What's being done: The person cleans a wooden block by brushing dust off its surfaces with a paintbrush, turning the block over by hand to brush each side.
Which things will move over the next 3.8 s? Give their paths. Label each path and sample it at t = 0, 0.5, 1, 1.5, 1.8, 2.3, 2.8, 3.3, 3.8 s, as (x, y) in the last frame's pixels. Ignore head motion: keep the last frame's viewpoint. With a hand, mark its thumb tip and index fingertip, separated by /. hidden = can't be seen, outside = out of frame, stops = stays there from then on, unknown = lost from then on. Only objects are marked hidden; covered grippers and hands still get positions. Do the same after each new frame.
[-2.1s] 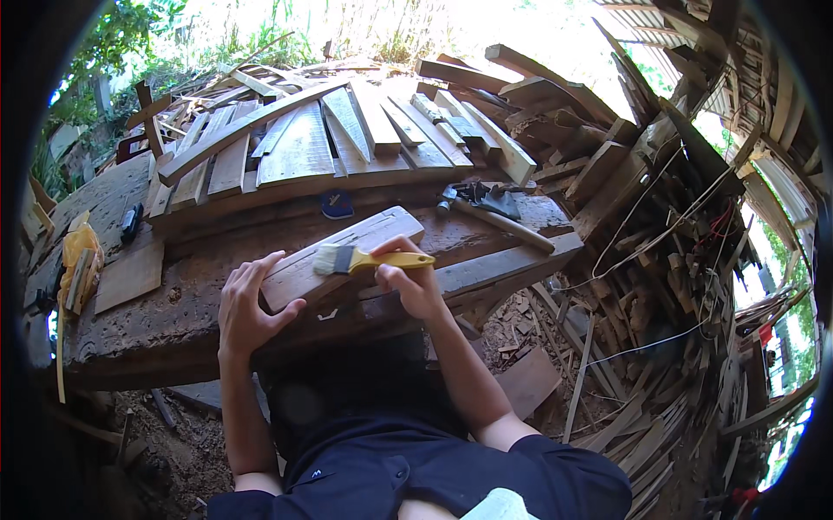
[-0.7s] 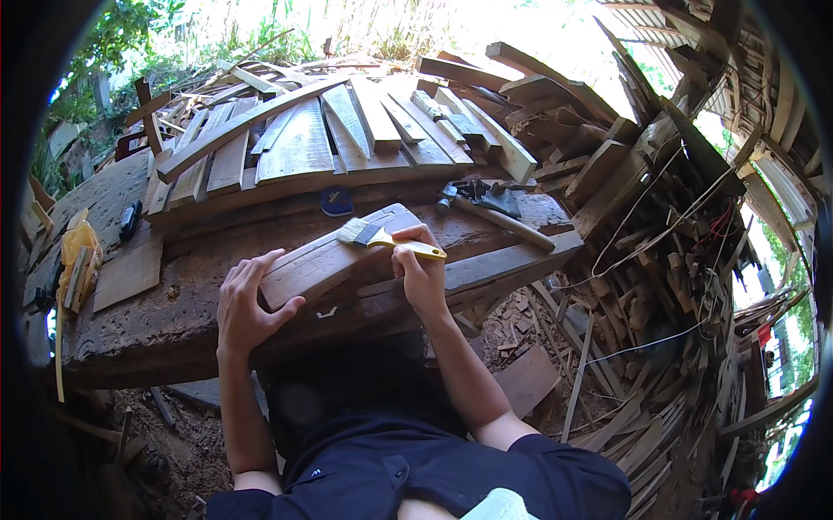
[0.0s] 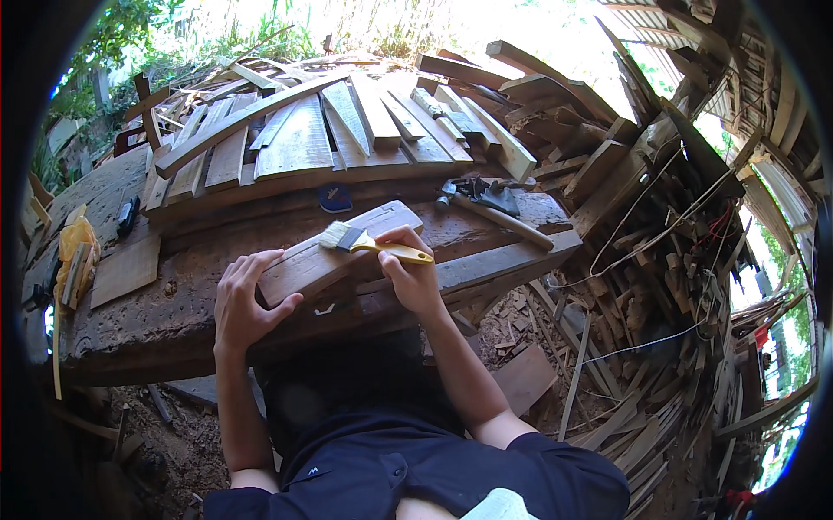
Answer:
yellow-handled paintbrush: (368, 243) (386, 233) (378, 249) (401, 250) (392, 249) (411, 220) (404, 232) (400, 235) (431, 218)
right hand: (381, 255)/(379, 245) (398, 244)/(395, 239) (399, 255)/(393, 248) (424, 251)/(413, 240) (421, 248)/(409, 236) (427, 232)/(418, 220) (423, 238)/(412, 229) (422, 237)/(412, 227) (446, 231)/(437, 221)

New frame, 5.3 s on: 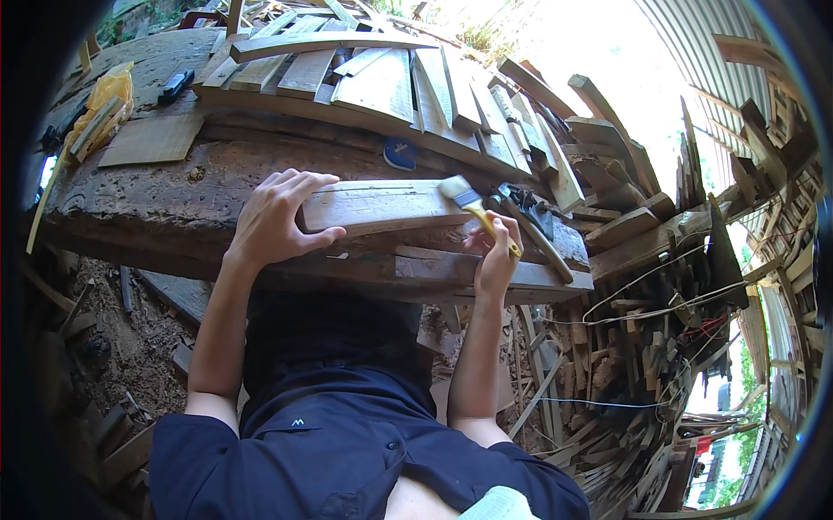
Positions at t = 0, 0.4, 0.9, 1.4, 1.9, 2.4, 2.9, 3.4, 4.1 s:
yellow-handled paintbrush: (479, 212) (463, 226) (463, 220) (474, 213) (479, 204) (475, 208) (480, 211) (477, 212) (471, 216)
left hand: (338, 230)/(330, 179) (339, 230)/(331, 179) (340, 231)/(332, 179) (340, 230)/(332, 180) (338, 231)/(331, 180) (100, 381)/(82, 165) unknown
right hand: (498, 222)/(484, 218) (492, 224)/(476, 223) (491, 220)/(479, 219) (478, 221)/(477, 220) (485, 207)/(479, 199) (481, 214)/(474, 207) stops

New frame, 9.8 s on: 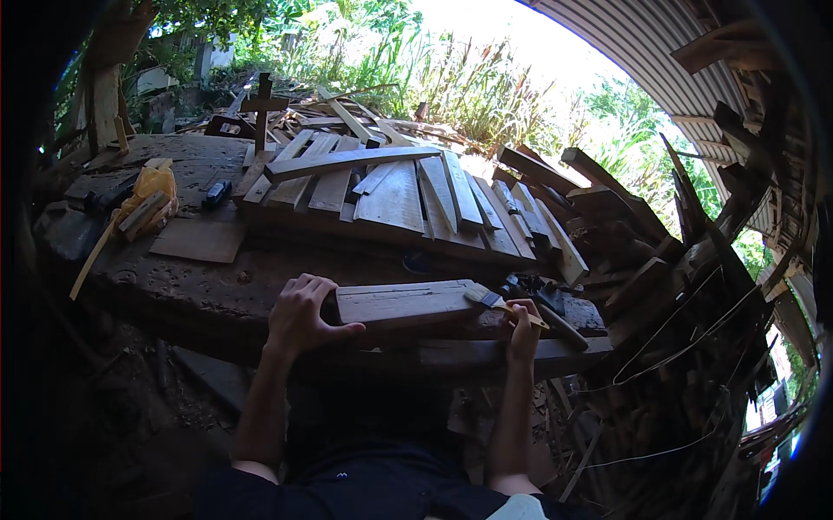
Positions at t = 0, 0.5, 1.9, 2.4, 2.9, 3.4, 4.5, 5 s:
rectangular wooden block: (409, 303) (408, 302) (404, 289) (402, 285) (403, 286) (401, 287) (405, 290) (404, 293)
yellow-handled paintbrush: (505, 307) (510, 313) (488, 310) (489, 303) (503, 290) (487, 287) (476, 300) (477, 305)
left hand: (362, 330)/(329, 291) (361, 330)/(329, 291) (344, 316)/(332, 272) (344, 302)/(339, 274) (342, 306)/(340, 273) (351, 305)/(339, 275) (349, 314)/(349, 281) (349, 313)/(349, 281)
right hand: (513, 308)/(504, 309) (521, 309)/(513, 311) (514, 299)/(503, 301) (503, 305)/(497, 300) (513, 303)/(505, 295) (497, 298)/(489, 293) (496, 303)/(489, 296) (492, 309)/(486, 302)

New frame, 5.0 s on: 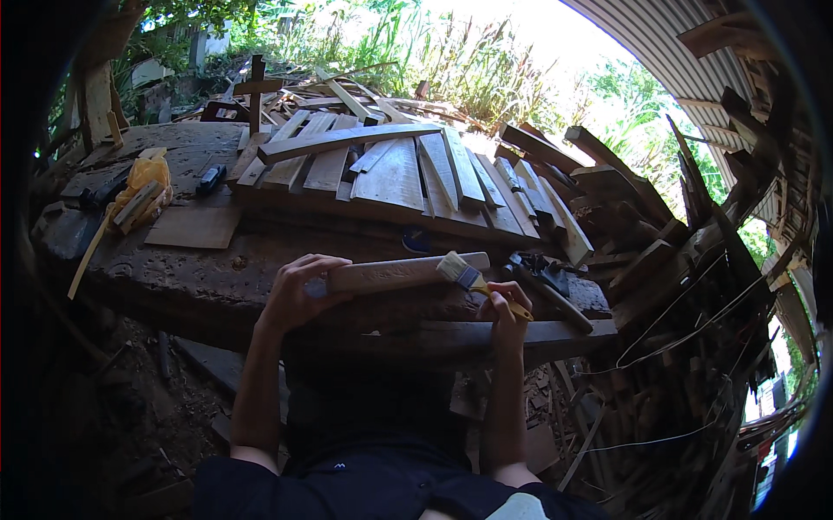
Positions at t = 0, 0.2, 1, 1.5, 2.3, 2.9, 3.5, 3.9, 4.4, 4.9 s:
yellow-handled paintbrush: (482, 286) (496, 278) (485, 287) (501, 285) (461, 300) (443, 300) (438, 296) (460, 290) (453, 276) (452, 282)
right hand: (497, 290)/(491, 283) (506, 286)/(501, 280) (508, 282)/(494, 287) (519, 284)/(506, 288) (468, 300)/(471, 296) (450, 308)/(448, 304) (445, 299)/(442, 295) (464, 296)/(459, 293) (459, 276)/(452, 276) (464, 284)/(457, 274)

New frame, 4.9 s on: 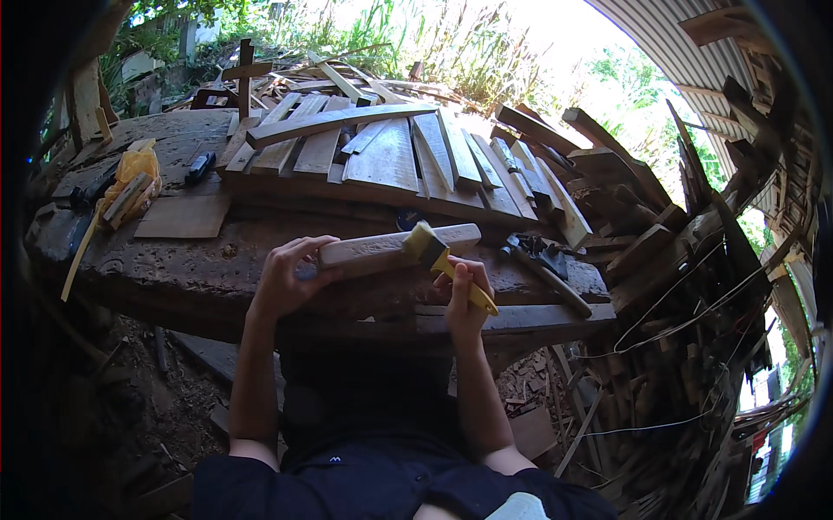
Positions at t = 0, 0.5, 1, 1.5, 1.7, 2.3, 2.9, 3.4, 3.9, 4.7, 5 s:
yellow-handled paintbrush: (446, 265) (466, 256) (468, 245) (433, 256) (438, 254) (409, 274) (433, 255) (443, 261) (424, 266) (486, 252) (406, 271)
left hand: (338, 272)/(336, 240) (338, 270)/(331, 240) (340, 269)/(331, 239) (340, 268)/(329, 242) (342, 268)/(329, 244) (341, 269)/(329, 244) (338, 268)/(327, 243) (339, 283)/(340, 249) (343, 291)/(345, 251) stops
right hand: (459, 268)/(451, 257) (474, 260)/(467, 257) (475, 240)/(467, 237) (446, 251)/(435, 248) (443, 256)/(435, 253) (411, 274)/(406, 268) (432, 262)/(425, 253) (449, 261)/(440, 254) (428, 263)/(417, 263) (488, 249)/(484, 249) (407, 271)/(407, 265)

